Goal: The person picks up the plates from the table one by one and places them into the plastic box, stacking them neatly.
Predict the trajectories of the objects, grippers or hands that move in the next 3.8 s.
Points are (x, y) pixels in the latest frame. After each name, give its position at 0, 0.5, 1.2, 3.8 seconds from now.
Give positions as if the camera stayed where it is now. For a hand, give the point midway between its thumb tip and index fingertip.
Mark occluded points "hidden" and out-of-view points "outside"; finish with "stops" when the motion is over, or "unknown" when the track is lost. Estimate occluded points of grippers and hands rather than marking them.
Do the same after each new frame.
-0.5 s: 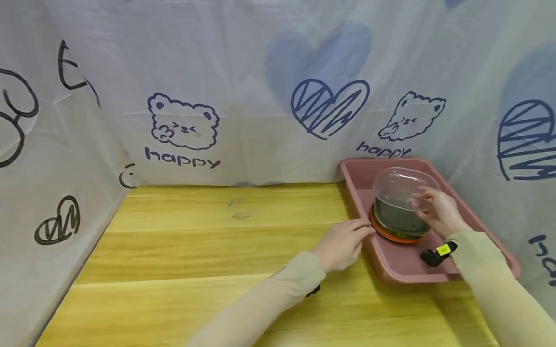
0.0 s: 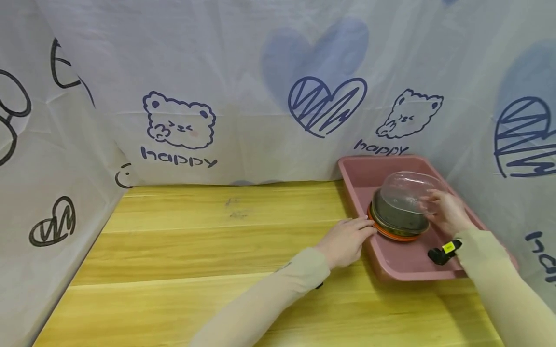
clear plastic plate: (414, 193) (407, 203) (402, 205) (400, 209)
right hand: (415, 192) (411, 199) (417, 199) (418, 207)

